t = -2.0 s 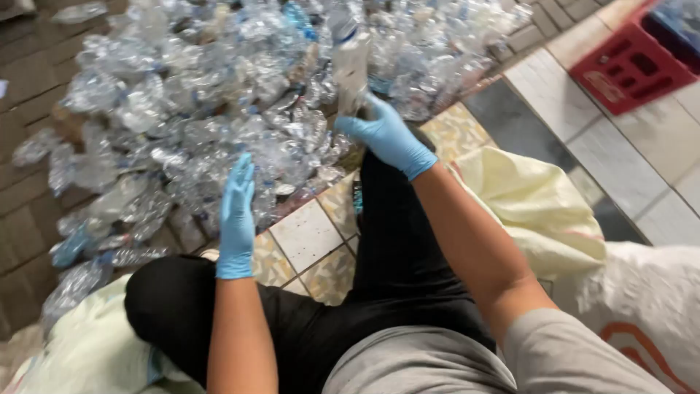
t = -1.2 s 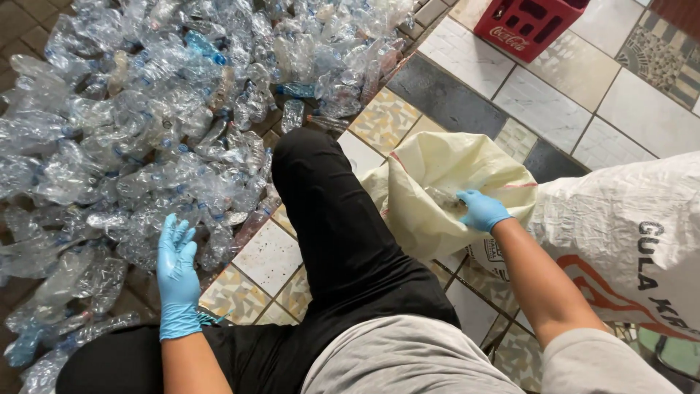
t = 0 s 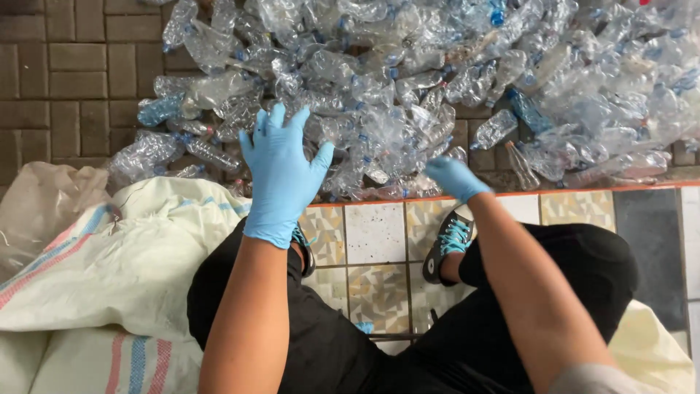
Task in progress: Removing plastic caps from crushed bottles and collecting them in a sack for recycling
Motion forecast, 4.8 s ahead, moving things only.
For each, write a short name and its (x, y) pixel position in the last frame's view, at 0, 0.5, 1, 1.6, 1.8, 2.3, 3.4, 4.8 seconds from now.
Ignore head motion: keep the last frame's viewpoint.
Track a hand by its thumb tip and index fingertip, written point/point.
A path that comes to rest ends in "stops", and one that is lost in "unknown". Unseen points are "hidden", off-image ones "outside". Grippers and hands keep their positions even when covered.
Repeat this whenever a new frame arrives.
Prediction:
clear plastic bottle with blue neck: hidden hidden (381, 124) (387, 142) (383, 133) (408, 218) (386, 205) (393, 250)
left hand: (329, 144)/(308, 110) (365, 217)/(359, 185) (368, 217)/(355, 204) (366, 179)/(329, 167) (388, 138)/(336, 105) (398, 207)/(410, 179) (397, 170)/(391, 158) (400, 271)/(406, 251)
right hand: (420, 177)/(425, 166) (385, 195)/(392, 179) (385, 136)/(394, 115) (399, 171)/(406, 170) (395, 157)/(409, 151) (442, 195)/(384, 214) (385, 243)/(375, 189) (404, 236)/(386, 231)

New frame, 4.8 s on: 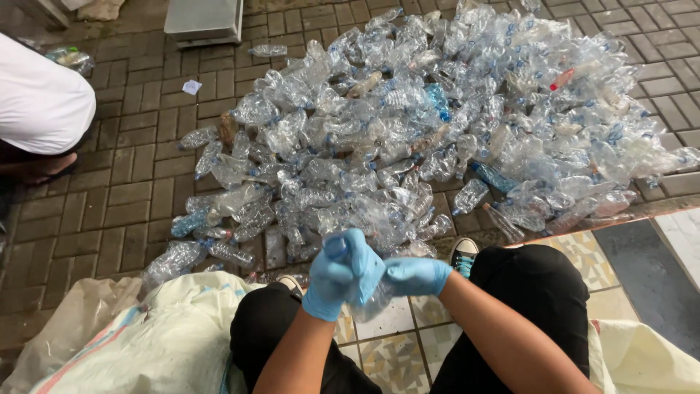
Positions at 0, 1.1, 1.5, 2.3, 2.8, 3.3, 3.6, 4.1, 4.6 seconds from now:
clear plastic bottle with blue neck: (361, 279) (365, 245) (350, 257) (361, 240) (348, 246) (369, 270) (360, 252) (357, 250) (357, 257)
left hand: (355, 281)/(360, 268) (369, 218)/(368, 223) (352, 233)/(348, 240) (359, 217)/(361, 221) (343, 219)/(341, 225) (362, 248)/(360, 247) (368, 228)/(362, 236) (354, 221)/(351, 226) (353, 226)/(338, 236)
right hand: (375, 274)/(362, 275) (358, 269)/(371, 264) (364, 266)/(348, 238) (358, 265)/(375, 253) (361, 267)/(355, 245) (393, 281)/(369, 294) (369, 273)/(370, 280) (357, 264)/(377, 259) (363, 267)/(361, 245)

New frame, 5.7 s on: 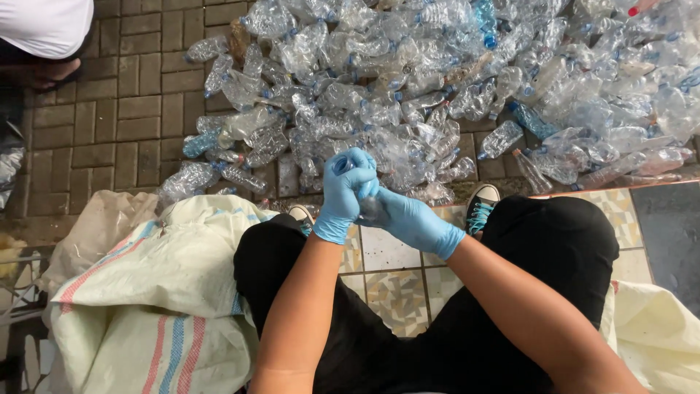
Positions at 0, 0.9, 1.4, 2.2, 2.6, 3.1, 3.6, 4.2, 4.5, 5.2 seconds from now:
clear plastic bottle with blue neck: (366, 200) (376, 195) (396, 193) outside (699, 390) outside outside outside outside hidden
pale yellow woven sack: (651, 334) (651, 334) (651, 334) (651, 334) (651, 334) outside outside outside outside outside
left hand: (379, 171)/(365, 179) (375, 173)/(369, 171) (404, 183)/(396, 172) (401, 224)/(401, 203) (392, 229)/(388, 215) (386, 215)/(381, 190) (580, 268)/(594, 231) (569, 316)/(564, 296) (639, 311)/(673, 272) (625, 370)/(679, 320)
right hand: (376, 194)/(360, 187) (382, 203)/(385, 205) (385, 211)/(402, 202) (670, 323)/(697, 313) (654, 387)/(695, 373) outside outside outside outside outside

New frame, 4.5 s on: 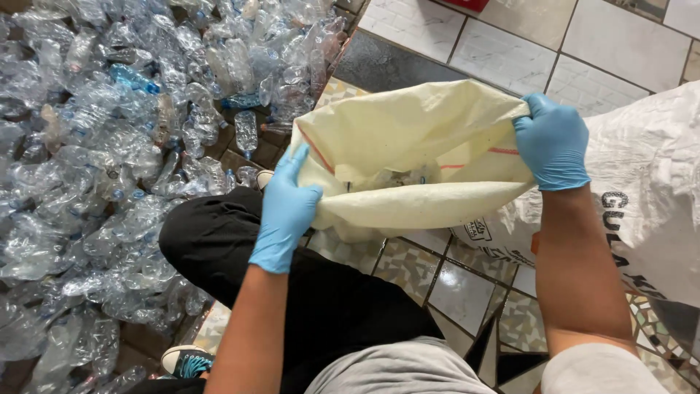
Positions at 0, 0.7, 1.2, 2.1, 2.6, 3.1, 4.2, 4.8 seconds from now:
pale yellow woven sack: (413, 159) (414, 174) (411, 183) (265, 193) stops
crumpled clear plastic bottle with blue neck: hidden hidden hidden hidden hidden hidden (55, 287) (84, 289)
left hand: (313, 189)/(305, 145) (344, 230)/(325, 172) (343, 223)/(334, 183) outside outside outside (25, 276)/(13, 258) (51, 267)/(48, 261)
right hand: (528, 118)/(524, 116) (502, 126)/(501, 123) (489, 149)/(510, 116) (207, 151)/(171, 125) (128, 238)/(122, 221) (149, 296)/(133, 286) (99, 284)/(85, 278) (108, 309)/(107, 278)

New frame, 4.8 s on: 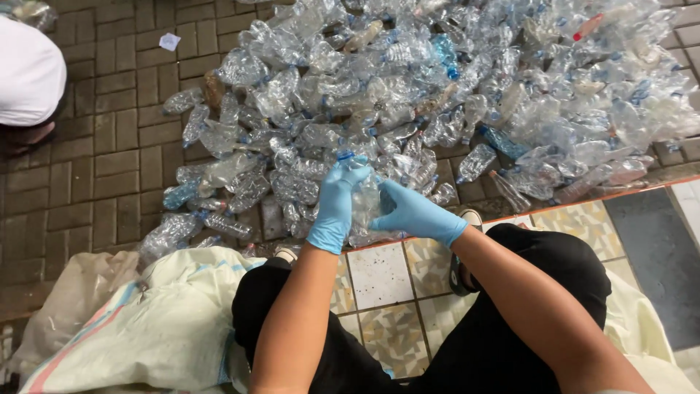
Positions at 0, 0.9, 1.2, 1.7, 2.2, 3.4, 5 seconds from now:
crumpled clear plastic bottle with blue neck: (364, 201) (379, 214) (373, 209) (357, 205) (360, 211) (351, 225) (342, 210)
left hand: (372, 172)/(366, 162) (369, 189)/(364, 172) (382, 177)/(379, 170) (357, 169)/(357, 169) (371, 181)/(371, 171) (348, 184)/(353, 179) (346, 179)/(348, 171)
right hand: (364, 230)/(375, 205) (382, 233)/(362, 207) (369, 239)/(367, 220) (355, 221)/(363, 204) (362, 243)/(373, 220) (362, 211)/(347, 219) (352, 218)/(342, 205)

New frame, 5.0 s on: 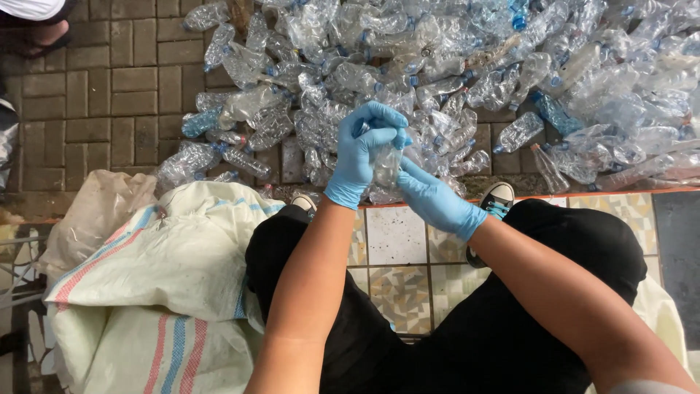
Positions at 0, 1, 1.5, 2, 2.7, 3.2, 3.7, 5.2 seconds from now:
crumpled clear plastic bottle with blue neck: (384, 164) (388, 149) (375, 161) (392, 169) (385, 155) (400, 137) outside hidden
left hand: (400, 129)/(402, 120) (395, 119)/(393, 112) (376, 122)/(373, 115) (418, 150)/(416, 140) (380, 129)/(381, 123) (404, 127)/(409, 96) (389, 140)/(390, 113) (496, 148)/(517, 119)
right hand: (392, 174)/(381, 157) (394, 148)/(398, 154) (388, 151)/(373, 139) (388, 201)/(375, 185) (387, 169)/(391, 156) (389, 156)/(393, 133) (679, 189)/outside (374, 171)/(371, 165)

